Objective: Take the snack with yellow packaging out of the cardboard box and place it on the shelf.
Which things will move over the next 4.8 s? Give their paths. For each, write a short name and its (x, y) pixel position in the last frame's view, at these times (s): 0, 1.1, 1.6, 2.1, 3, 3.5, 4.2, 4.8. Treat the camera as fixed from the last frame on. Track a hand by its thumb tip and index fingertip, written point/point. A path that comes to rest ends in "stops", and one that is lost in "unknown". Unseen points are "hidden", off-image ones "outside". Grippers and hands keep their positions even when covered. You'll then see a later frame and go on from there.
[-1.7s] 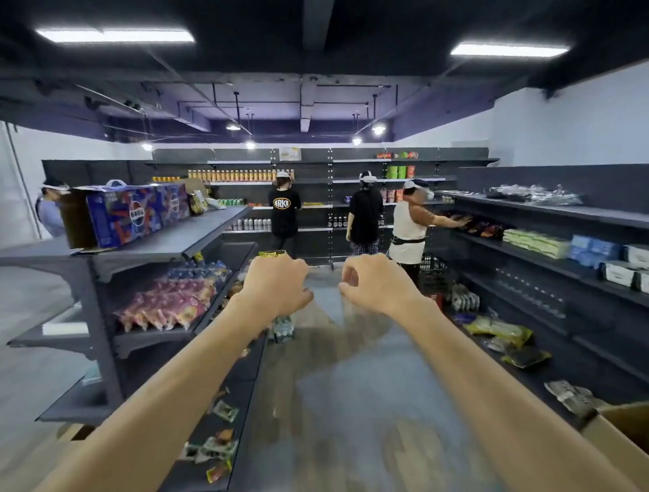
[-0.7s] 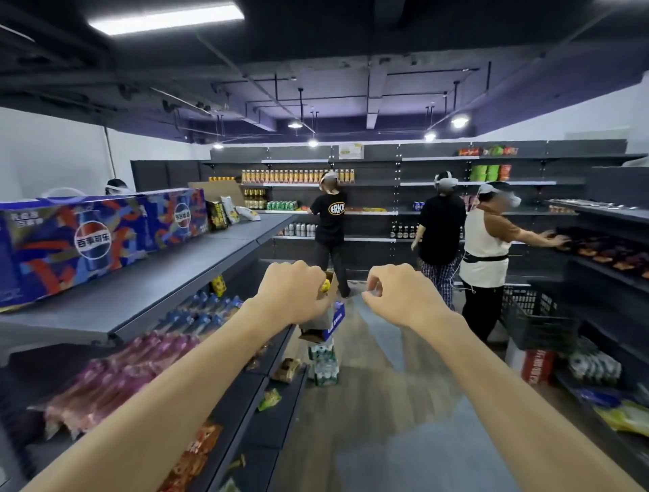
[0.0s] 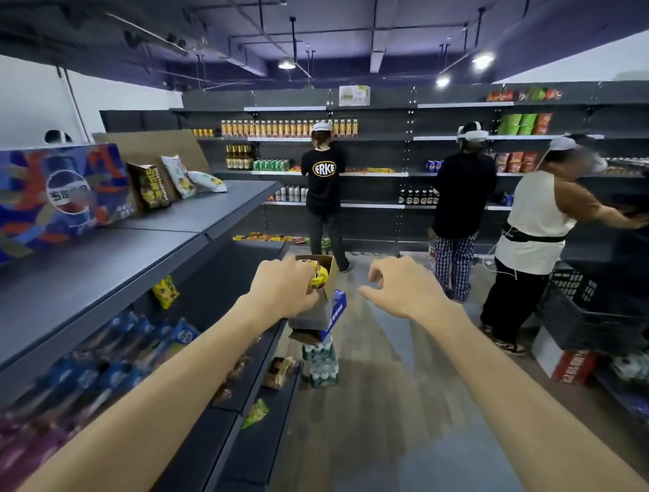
left hand: (317, 283)/(303, 283) (319, 245)/(317, 242) (301, 244)/(298, 243) (305, 259)/(304, 259) (313, 273)/(309, 272) (305, 261)/(302, 262) (309, 270)/(295, 269) (310, 276)/(293, 270)
right hand: (359, 284)/(370, 279) (339, 234)/(340, 233) (319, 242)/(315, 238) (313, 259)/(301, 254) (309, 264)/(293, 258) (311, 255)/(296, 248) (312, 261)/(302, 253) (309, 265)/(301, 256)

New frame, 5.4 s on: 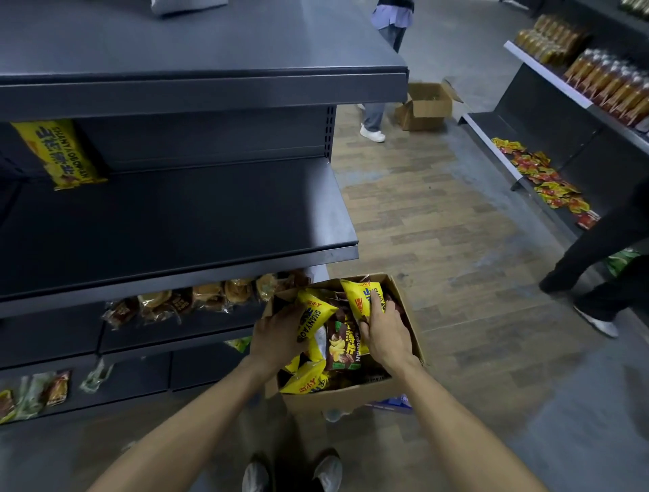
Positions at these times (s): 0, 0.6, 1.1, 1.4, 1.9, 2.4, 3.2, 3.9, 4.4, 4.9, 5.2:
yellow snack bag: (363, 301) (311, 286) (14, 302) outside (81, 162) (91, 141) (83, 154) (101, 150) (106, 148) (119, 162) (119, 162)
yellow snack bag: (311, 320) (250, 317) outside outside (31, 186) (31, 185) (54, 162) (62, 156) (55, 157) (66, 176) (66, 176)
left hand: (305, 352)/(302, 318) (240, 352)/(236, 303) outside outside (20, 204)/outside (33, 203)/outside (66, 179)/(21, 159) (89, 173)/(17, 140) (81, 173)/(27, 140) (38, 210)/(35, 183) (65, 250)/(61, 244)
right hand: (362, 320)/(377, 289) (312, 312)/(331, 276) (27, 319)/(51, 262) (8, 252)/(28, 200) (87, 169)/(99, 131) (93, 154)/(104, 127) (120, 201)/(117, 169) (121, 174)/(91, 131) (110, 175)/(95, 133) (99, 195)/(110, 178) (122, 263)/(136, 264)

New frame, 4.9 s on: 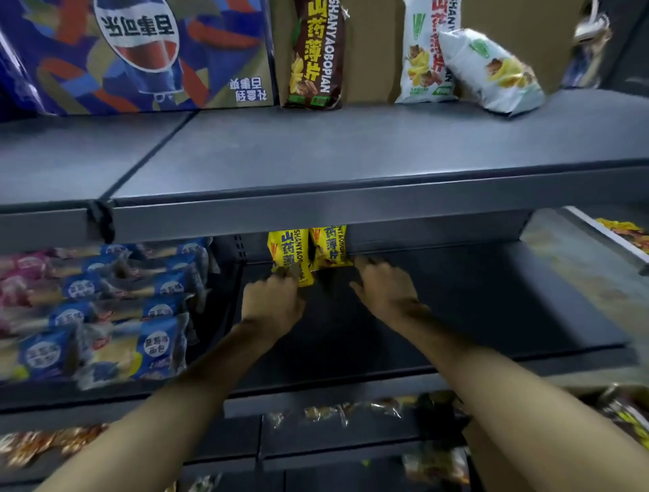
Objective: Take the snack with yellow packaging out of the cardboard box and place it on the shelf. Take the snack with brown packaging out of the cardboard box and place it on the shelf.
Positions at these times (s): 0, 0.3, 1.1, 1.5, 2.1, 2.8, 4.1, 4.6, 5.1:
brown snack bag: (643, 475) (643, 475) (643, 475) (643, 475) outside (645, 451) (580, 427) (602, 444) outside
brown snack bag: outside outside outside (643, 423) outside outside (648, 423) outside outside
left hand: (297, 294)/(293, 267) (367, 341)/(356, 334) outside/(616, 481) outside/(614, 474) outside/(631, 449) outside/(635, 425) (605, 454)/(574, 402) (643, 486)/(600, 425) outside
right hand: (351, 279)/(357, 262) (431, 361)/(436, 362) outside outside outside outside outside outside outside

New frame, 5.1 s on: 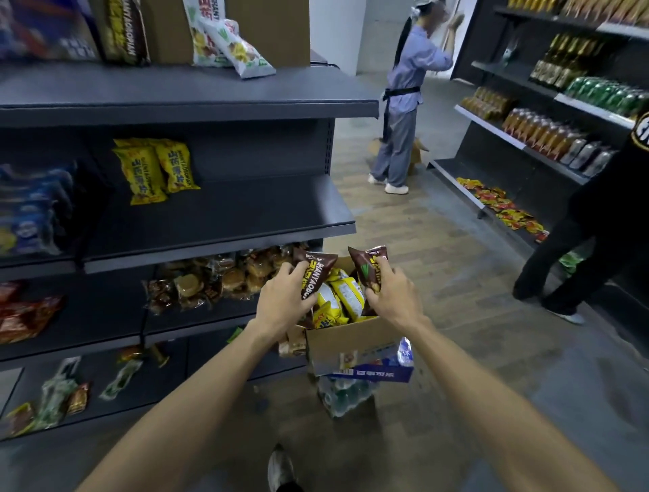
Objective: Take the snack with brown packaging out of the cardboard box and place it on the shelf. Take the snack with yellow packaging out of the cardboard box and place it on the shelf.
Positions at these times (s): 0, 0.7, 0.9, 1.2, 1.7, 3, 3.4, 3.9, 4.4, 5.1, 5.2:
brown snack bag: (315, 276) (117, 93) (8, 11) (29, 2) outside (123, 25) (124, 33) (124, 33) (124, 33) hidden hidden
brown snack bag: (370, 268) (207, 87) (130, 17) (127, 11) outside (166, 23) (168, 31) (168, 31) (168, 31) hidden hidden
left hand: (316, 294)/(304, 263) (115, 127)/(80, 63) (4, 43)/outside (30, 29)/outside outside (134, 38)/outside (132, 70)/(108, 28) (225, 66)/(226, 52) (367, 151)/(369, 141) (336, 264)/(330, 261) (336, 269)/(331, 267)
right hand: (367, 287)/(378, 262) (195, 114)/(215, 58) (108, 47)/outside (106, 35)/outside outside (148, 51)/(164, 12) (163, 64)/(171, 46) (251, 75)/(260, 62) (387, 148)/(399, 139) (379, 276)/(383, 272) (376, 283)/(382, 278)

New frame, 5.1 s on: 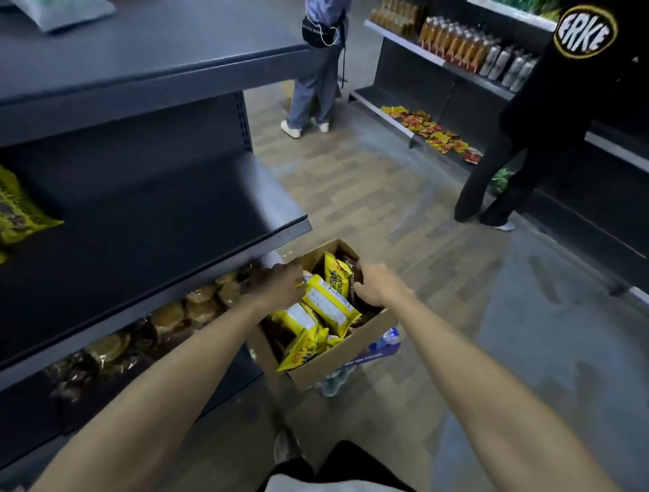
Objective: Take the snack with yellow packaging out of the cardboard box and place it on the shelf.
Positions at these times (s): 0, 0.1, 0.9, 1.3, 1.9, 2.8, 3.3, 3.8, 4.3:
yellow snack bag: (301, 350) (301, 350) (296, 353) (287, 335) (291, 308) (280, 311) (280, 299) (279, 293) (274, 307)
yellow snack bag: (338, 274) (338, 274) (338, 274) (338, 274) (338, 274) (338, 274) (332, 268) (323, 271) (320, 281)
left hand: (303, 286)/(294, 284) (303, 290)/(296, 289) (321, 338)/(298, 343) (297, 340)/(289, 319) (290, 282)/(265, 274) (297, 314)/(274, 294) (293, 297)/(271, 279) (292, 293)/(268, 274) (290, 307)/(259, 293)
right hand: (358, 284)/(360, 274) (355, 291)/(358, 280) (320, 312)/(323, 283) (338, 290)/(332, 275) (329, 282)/(331, 262) (338, 290)/(317, 281) (341, 281)/(336, 278) (334, 279)/(338, 261) (302, 297)/(309, 265)

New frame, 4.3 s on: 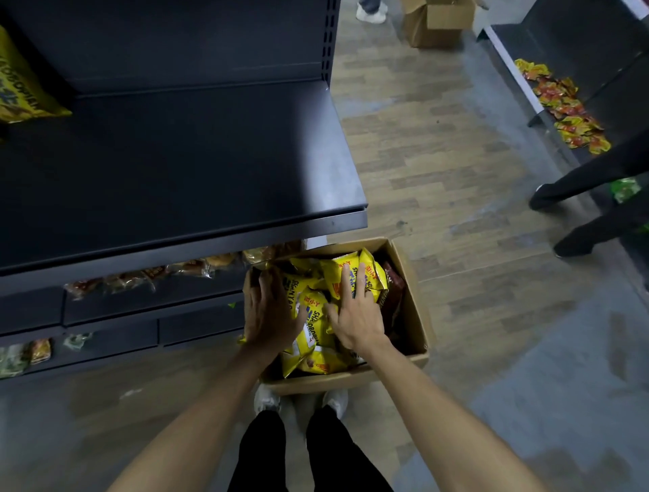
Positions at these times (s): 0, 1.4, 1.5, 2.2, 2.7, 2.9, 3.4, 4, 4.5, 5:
yellow snack bag: (287, 299) (297, 322) (296, 345) outside outside outside outside outside outside outside
yellow snack bag: (355, 277) (379, 310) (384, 322) (221, 434) outside outside outside outside outside outside
left hand: (305, 307)/(276, 274) (303, 347)/(293, 286) (299, 369)/(287, 307) outside outside outside outside outside outside outside
right hand: (324, 299)/(348, 263) (383, 348)/(400, 307) (384, 367)/(400, 330) outside/(224, 482) outside outside outside outside outside (25, 230)/(38, 190)

